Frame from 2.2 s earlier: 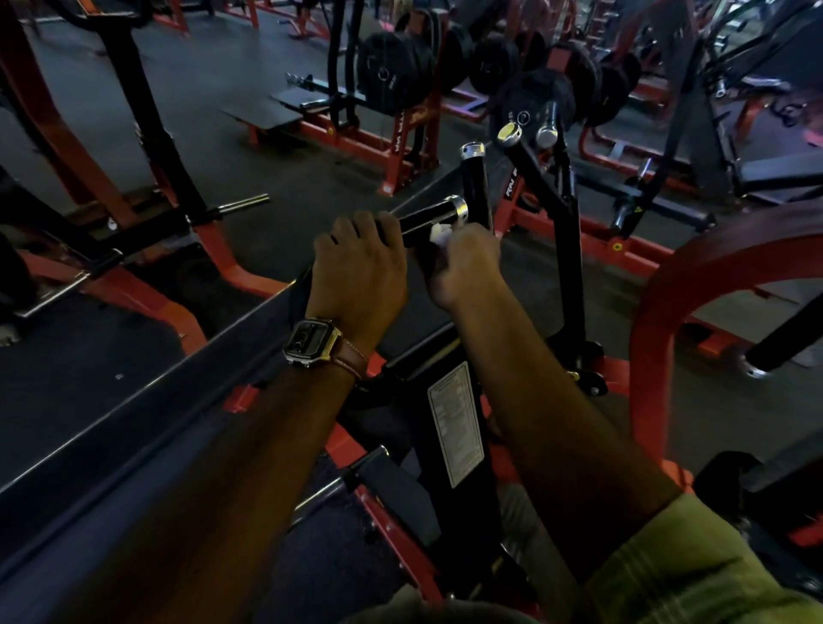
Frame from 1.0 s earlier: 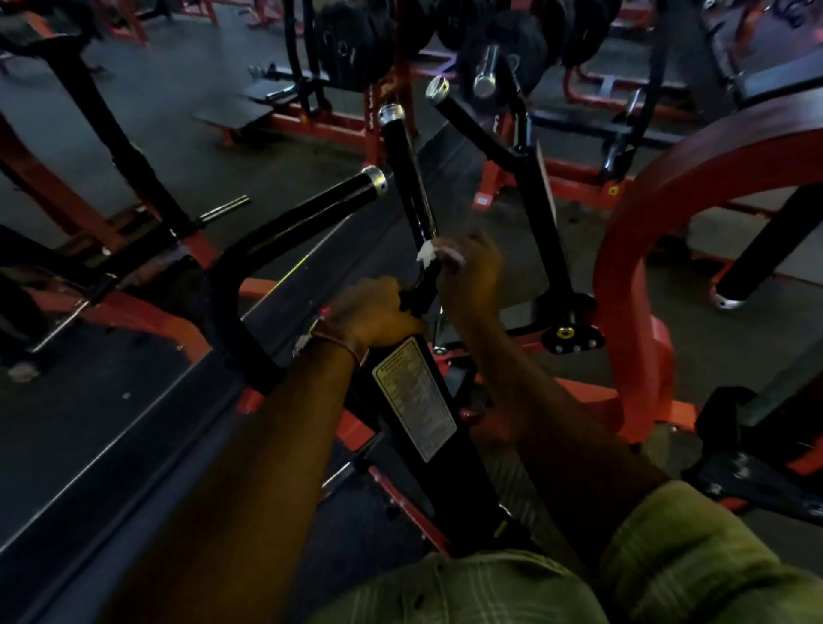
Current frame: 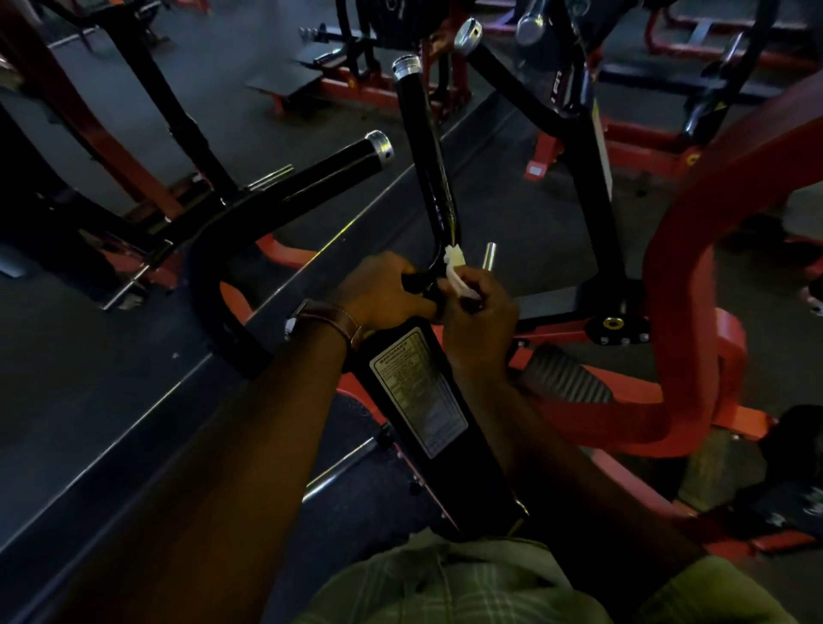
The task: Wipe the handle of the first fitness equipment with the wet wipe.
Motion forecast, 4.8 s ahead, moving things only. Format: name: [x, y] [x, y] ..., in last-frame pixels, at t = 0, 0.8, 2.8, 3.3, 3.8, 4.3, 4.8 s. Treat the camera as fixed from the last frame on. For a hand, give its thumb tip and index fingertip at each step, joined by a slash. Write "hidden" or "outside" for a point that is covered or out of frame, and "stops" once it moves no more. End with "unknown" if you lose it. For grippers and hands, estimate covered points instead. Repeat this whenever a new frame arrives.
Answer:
white wet wipe: [457, 269] [414, 266] [438, 219] [438, 209] [438, 198] [459, 161] [444, 139]
left hand: [437, 312]/[421, 298] [426, 313]/[409, 295] [408, 271]/[409, 282] [411, 274]/[410, 280] [418, 283]/[417, 285] [418, 265]/[419, 281] [425, 245]/[440, 244]
right hand: [443, 285]/[451, 277] [419, 269]/[422, 270] [451, 235]/[449, 228] unknown

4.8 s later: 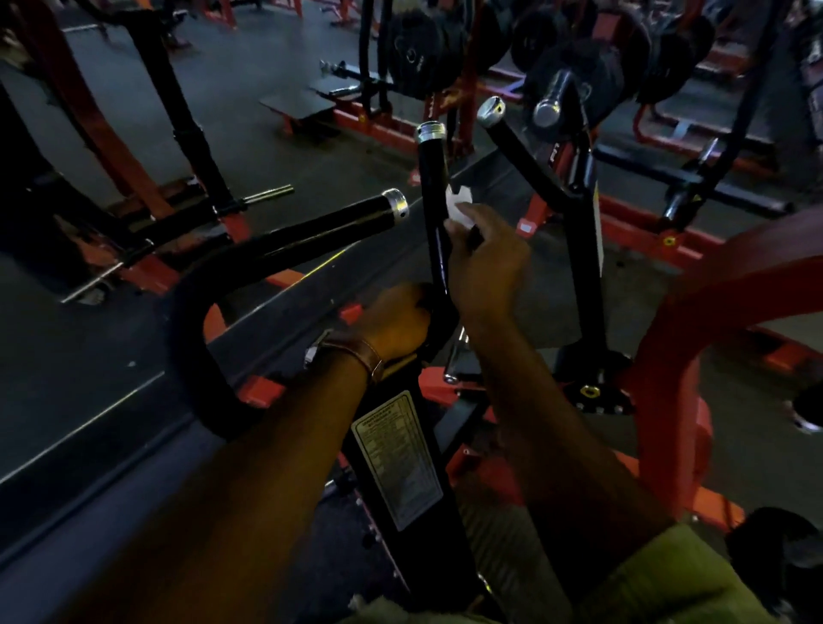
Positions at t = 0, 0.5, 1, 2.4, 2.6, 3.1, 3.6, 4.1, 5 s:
white wet wipe: [459, 206] [438, 211] hidden [459, 243] [467, 199] [446, 179] [415, 239] [427, 247] [461, 184]
left hand: [425, 304]/[439, 304] [428, 304]/[431, 322] [425, 315]/[422, 318] [452, 297]/[448, 302] [451, 296]/[448, 305] [438, 292]/[433, 324] [429, 294]/[433, 306] [426, 291]/[429, 312] [434, 290]/[427, 317]
right hand: [457, 226]/[468, 207] [439, 242]/[435, 220] [418, 286]/[422, 273] [454, 242]/[430, 248] [458, 202]/[440, 213] [446, 194]/[450, 198] [417, 247]/[420, 250] [414, 232]/[438, 238] [453, 190]/[458, 181]

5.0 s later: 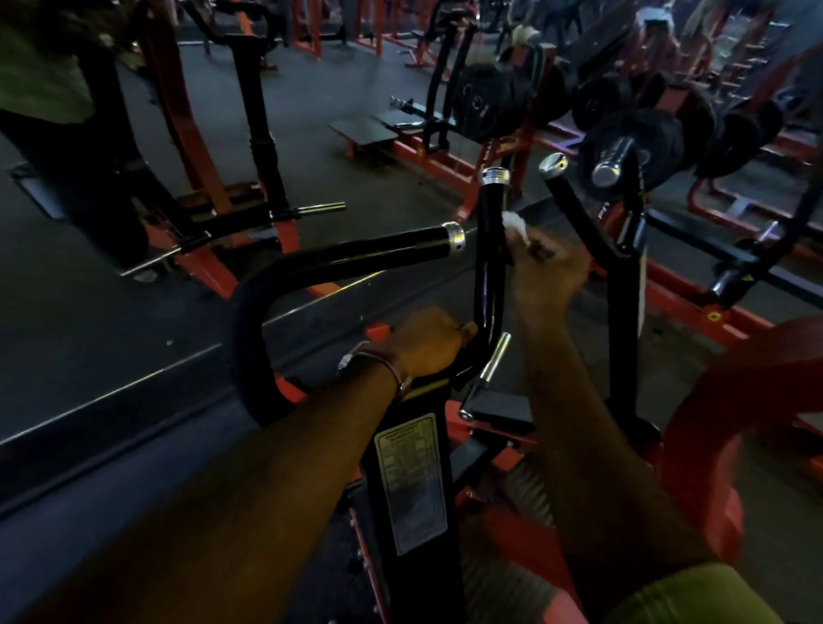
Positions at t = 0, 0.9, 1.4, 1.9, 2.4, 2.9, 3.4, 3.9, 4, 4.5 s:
white wet wipe: [516, 226] [491, 245] [493, 232] [484, 163] [486, 163] [517, 178] [517, 185] [461, 216] [454, 266] [470, 233]
left hand: [473, 321]/[461, 346] [473, 321]/[459, 355] [473, 322]/[459, 354] [472, 320]/[462, 347] [469, 321]/[458, 343] [483, 310]/[469, 346] [489, 324]/[467, 348] [482, 366]/[471, 353] [480, 371]/[476, 351] [477, 363]/[468, 352]
right hand: [507, 231]/[513, 224] [473, 231]/[483, 241] [480, 220]/[487, 229] [492, 162]/[483, 177] [495, 149]/[479, 175] [511, 194]/[495, 213] [505, 200]/[495, 202] [480, 246]/[468, 226] [467, 280]/[463, 267] [483, 260]/[490, 219]

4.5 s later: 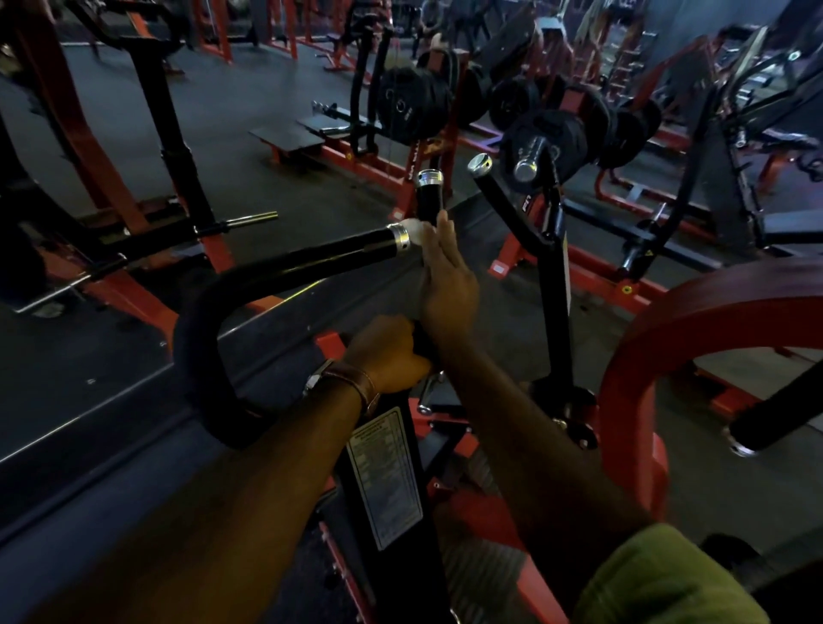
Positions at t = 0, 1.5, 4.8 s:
white wet wipe: [413, 232] [485, 302] hidden
left hand: [434, 353]/[424, 344] [454, 315]/[434, 316] unknown
right hand: [429, 256]/[430, 218] [472, 320]/[460, 307] unknown

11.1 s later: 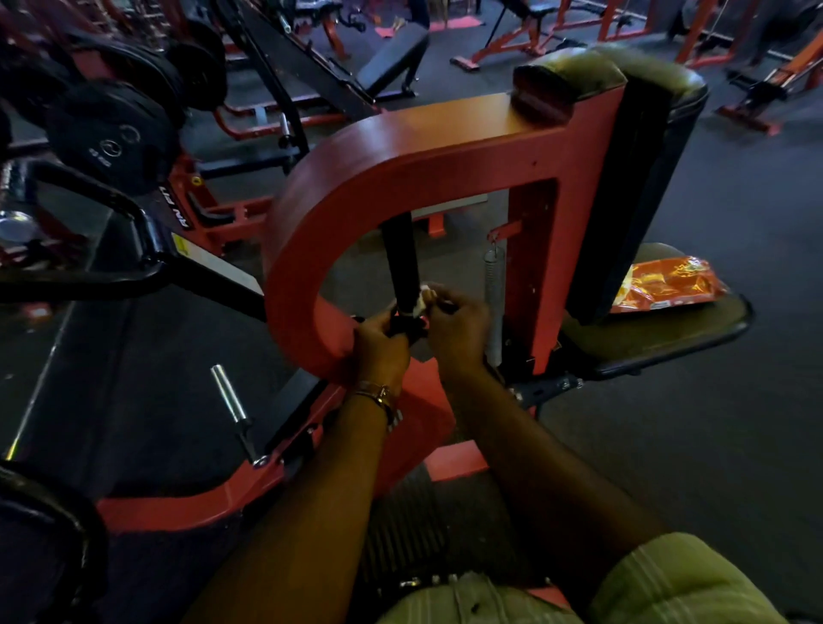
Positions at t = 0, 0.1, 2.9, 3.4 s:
white wet wipe: [422, 300] [420, 286] [424, 298] [420, 341]
left hand: [420, 322]/[410, 306] [419, 327]/[409, 308] [408, 280]/[406, 284] [387, 336]/[393, 331]
right hand: [425, 296]/[418, 289] [421, 272]/[417, 272] [425, 304]/[415, 303] [420, 350]/[407, 334]

